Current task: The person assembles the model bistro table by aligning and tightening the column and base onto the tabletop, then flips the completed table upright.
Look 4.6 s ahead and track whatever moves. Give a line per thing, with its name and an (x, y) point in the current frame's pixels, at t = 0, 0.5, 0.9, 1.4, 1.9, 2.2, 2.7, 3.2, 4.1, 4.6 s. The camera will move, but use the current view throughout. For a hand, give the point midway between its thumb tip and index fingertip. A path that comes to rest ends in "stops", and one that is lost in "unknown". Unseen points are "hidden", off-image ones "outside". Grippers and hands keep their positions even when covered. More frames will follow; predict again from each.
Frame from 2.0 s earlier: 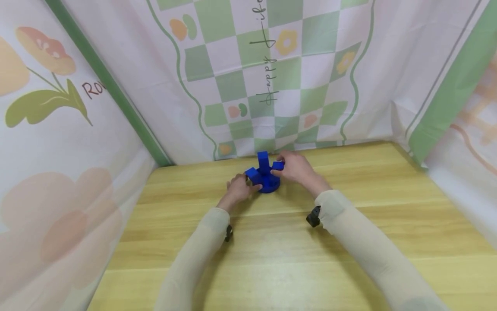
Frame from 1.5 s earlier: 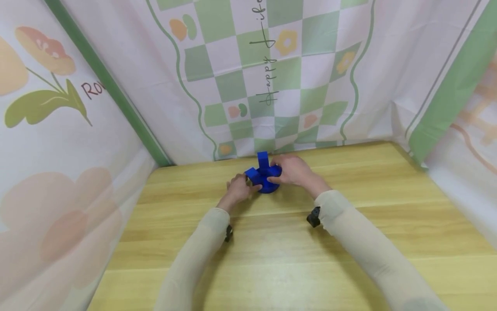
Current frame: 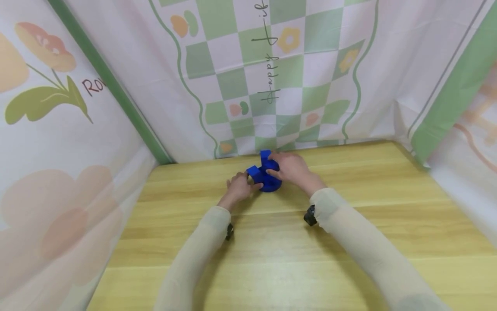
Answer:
blue round model tabletop with attached legs: (269, 180) (269, 179) (270, 179) (269, 180) (269, 180) (270, 180) (268, 180) (267, 179) (268, 171) (270, 168)
blue model table leg: (272, 167) (276, 167) (278, 169) (278, 171) (279, 171) (278, 172) (278, 172) (278, 172) (280, 159) (281, 154)
right hand: (279, 165) (285, 164) (286, 168) (287, 170) (288, 172) (289, 172) (293, 183) (292, 182) (292, 174) (292, 167)

